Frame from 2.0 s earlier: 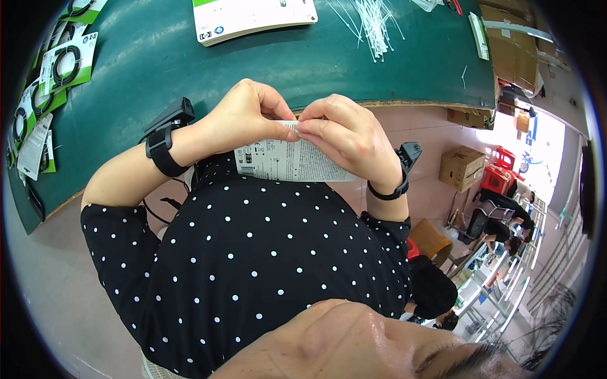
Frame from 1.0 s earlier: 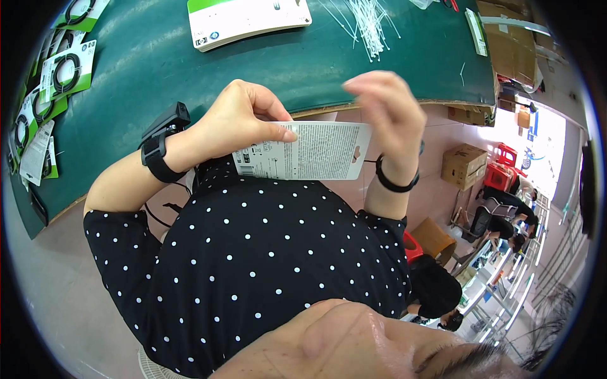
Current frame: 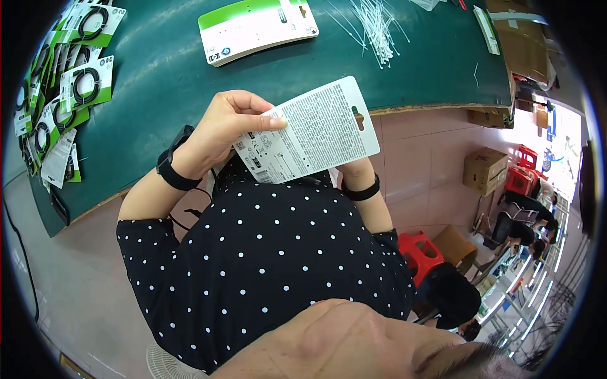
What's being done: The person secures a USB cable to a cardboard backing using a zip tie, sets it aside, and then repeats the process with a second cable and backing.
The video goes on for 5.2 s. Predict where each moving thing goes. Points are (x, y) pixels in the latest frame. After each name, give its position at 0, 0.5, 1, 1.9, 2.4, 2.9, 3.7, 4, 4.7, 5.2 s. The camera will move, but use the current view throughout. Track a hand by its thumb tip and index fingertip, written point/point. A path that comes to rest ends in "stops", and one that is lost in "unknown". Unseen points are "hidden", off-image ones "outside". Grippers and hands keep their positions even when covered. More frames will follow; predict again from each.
green and white backing card: (307, 131) (308, 137) (310, 134) (306, 176) (303, 175) (303, 175) (306, 171) (305, 168) (306, 172) (306, 174)
white zip tie: hidden hidden hidden (298, 171) (299, 172) (296, 173) (301, 139) (297, 140) (291, 145) (297, 164)
left hand: (279, 123)/(275, 115) (284, 127)/(280, 120) (282, 127)/(278, 119) (279, 175)/(287, 172) (278, 176)/(285, 172) (278, 175)/(284, 172) (279, 169)/(286, 164) (279, 171)/(286, 167) (277, 172)/(285, 171) (277, 174)/(284, 172)
right hand: (324, 133)/(317, 113) (310, 162)/(310, 135) (317, 150)/(319, 123) (314, 166)/(311, 161) (318, 174)/(313, 164) (314, 176)/(306, 166) (311, 150)/(309, 144) (302, 142)/(303, 140) (294, 148)/(294, 142) (306, 156)/(306, 152)

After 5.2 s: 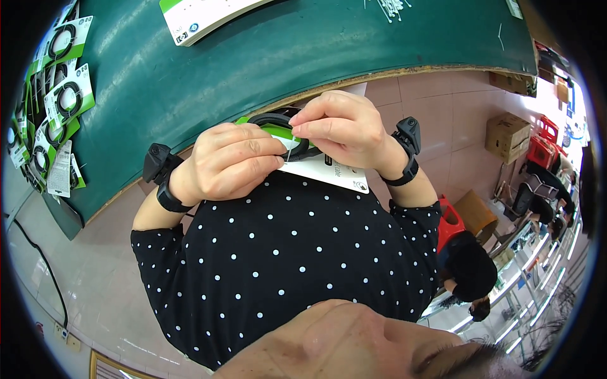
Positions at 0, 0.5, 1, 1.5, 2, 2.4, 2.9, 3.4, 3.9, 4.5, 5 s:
green and white backing card: (302, 156) (301, 158) (299, 160) (305, 141) (299, 84) (293, 84) (288, 86) (290, 82) (302, 93) (282, 79) (284, 85)
coiled black USB cable: (279, 134) (278, 131) (277, 130) (280, 123) (264, 80) (259, 81) (255, 81) (263, 77) (277, 84) (264, 82) (272, 87)
white zip tie: (291, 145) (290, 150) (283, 165) (283, 144) (274, 100) (268, 93) (270, 114) (269, 110) (276, 119) (287, 99) (292, 106)
left hand: (268, 159)/(275, 158) (269, 158)/(274, 156) (271, 159)/(277, 156) (265, 144)/(269, 138) (258, 104)/(258, 102) (257, 104)/(256, 103) (251, 106)/(249, 106) (249, 102)/(243, 99) (255, 113)/(245, 113) (262, 110)/(257, 102) (258, 89)/(246, 60)
right hand: (302, 134)/(299, 130) (304, 139)/(299, 136) (305, 160)/(297, 154) (318, 112)/(312, 102) (288, 112)/(283, 97) (276, 115)/(273, 99) (276, 126)/(271, 107) (272, 126)/(271, 117) (289, 144)/(286, 134) (322, 81)/(321, 80) (300, 77)/(311, 60)

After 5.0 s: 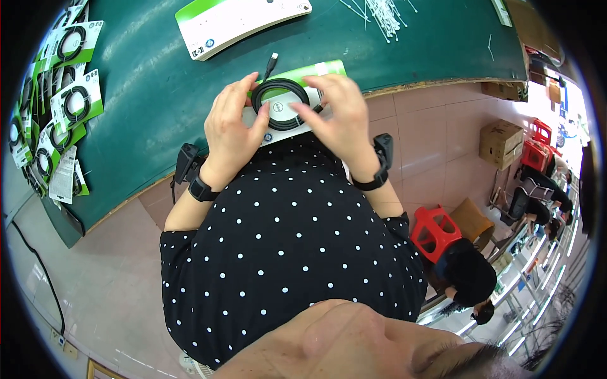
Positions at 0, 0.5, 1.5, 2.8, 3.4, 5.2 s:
green and white backing card: (291, 102) (295, 111) (298, 116) (291, 102) (291, 108) (295, 117)
coiled black USB cable: (281, 103) (289, 109) (291, 117) (282, 112) (285, 119) (289, 122)
white zip tie: (299, 121) (302, 129) (305, 133) (277, 134) (280, 139) (298, 138)
left hand: (266, 105)/(256, 77) (272, 108)/(280, 85) (276, 111)/(282, 86) (264, 104)/(261, 94) (273, 110)/(268, 100) (270, 115)/(276, 102)
right hand: (306, 94)/(317, 79) (300, 94)/(293, 74) (299, 104)/(293, 89) (288, 111)/(295, 99) (297, 104)/(300, 92) (301, 106)/(293, 96)

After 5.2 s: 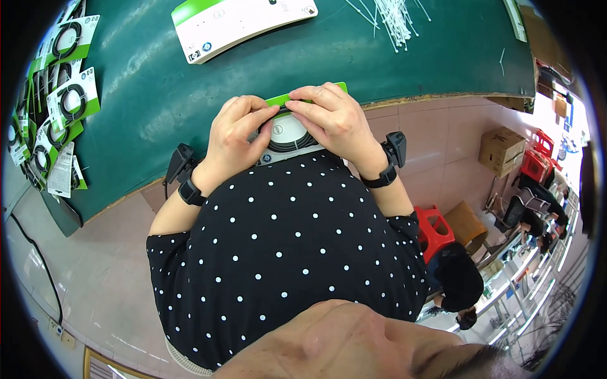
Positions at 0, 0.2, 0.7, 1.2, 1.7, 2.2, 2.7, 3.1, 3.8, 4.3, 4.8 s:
coiled black USB cable: (288, 130) (289, 129) (287, 130) (288, 134) (287, 141) (287, 142) (274, 132) (280, 131) (280, 136) (283, 144) (276, 139)
white zip tie: hidden hidden hidden hidden hidden hidden hidden outside outside (348, 7) (471, 39)
left hand: (269, 121)/(275, 108) (272, 119)/(274, 104) (272, 113)/(272, 90) (283, 125)/(280, 108) (282, 132)/(283, 111) (279, 135)/(281, 119) (263, 126)/(262, 109) (261, 128)/(261, 111) (262, 137)/(261, 120) (264, 148)/(263, 129) (251, 143)/(249, 124)
right hand: (301, 113)/(293, 103) (301, 112)/(293, 103) (300, 114)/(292, 107) (303, 120)/(298, 114) (304, 127)/(297, 123) (303, 132)/(297, 128) (293, 122)/(287, 118) (348, 5)/outside outside (349, 1)/(345, 2) (471, 32)/(468, 32)

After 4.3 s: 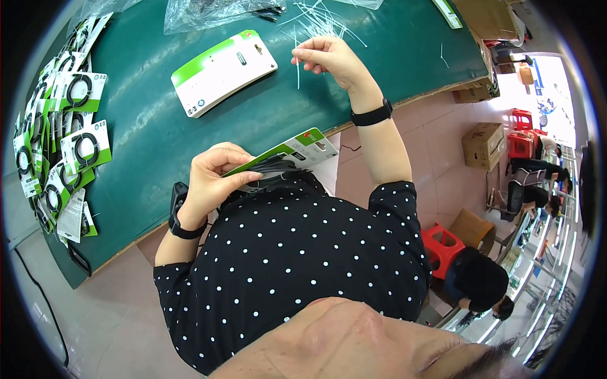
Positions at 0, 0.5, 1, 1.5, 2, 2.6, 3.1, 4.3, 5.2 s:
green and white backing card: (280, 159) (276, 156) (282, 150) (281, 161) (297, 173) (300, 195) (300, 194) (258, 117) (254, 131)
white zip tie: hidden hidden hidden (284, 138) (292, 140) (304, 140) (305, 143) (237, 103) (233, 105)
white zip tie: (297, 58) (406, 50) (435, 51) stops
white zip tie: hidden hidden (321, 57) (303, 54) (300, 136) (292, 171) (283, 191) (260, 149) (267, 181)
left hand: (254, 179)/(251, 163) (244, 176)/(240, 160) (250, 170)/(247, 155) (253, 179)/(250, 165) (270, 188)/(271, 179) (272, 208)/(274, 206) (273, 203)/(274, 196) (242, 147)/(242, 145) (240, 158)/(241, 160)
right hand: (297, 53)/(295, 55) (405, 43)/(404, 45) (316, 46)/(320, 43) (304, 55)/(300, 52) (310, 130)/(303, 123) (307, 170)/(298, 164) (301, 179)/(295, 173) (273, 138)/(266, 144) (267, 190)/(267, 187)

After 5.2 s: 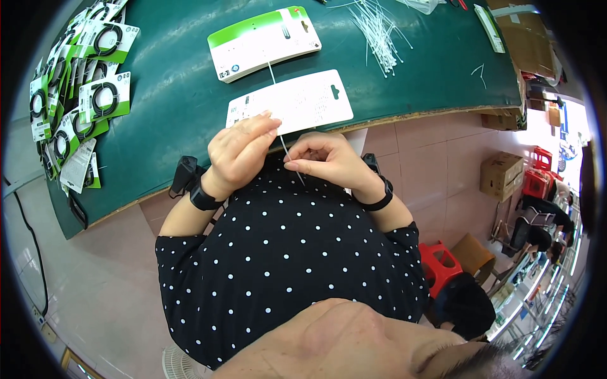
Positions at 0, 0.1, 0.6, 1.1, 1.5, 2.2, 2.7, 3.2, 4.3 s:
green and white backing card: (288, 105) (287, 108) (289, 119) (290, 117) (290, 116) (298, 126) (297, 142) stops
coiled black USB cable: hidden hidden hidden hidden hidden (294, 131) (296, 145) stops
white zip tie: (271, 74) (270, 75) (271, 80) (274, 81) (276, 81) (313, 146) (312, 158) (315, 157) hidden
white zip tie: (291, 160) (289, 162) (276, 161) (276, 163) (279, 159) (297, 107) (293, 117) (291, 120) (292, 124)
left hand: (267, 130)/(269, 132) (266, 135)/(267, 136) (266, 145)/(266, 146) unknown
right hand: (289, 170)/(289, 166) (287, 170)/(287, 167) (282, 176)/(284, 173) (283, 177)/(286, 172) (289, 173)/(291, 168) (309, 121)/(307, 115) (297, 120)/(296, 117) (299, 123)/(299, 118) (300, 126)/(305, 124)

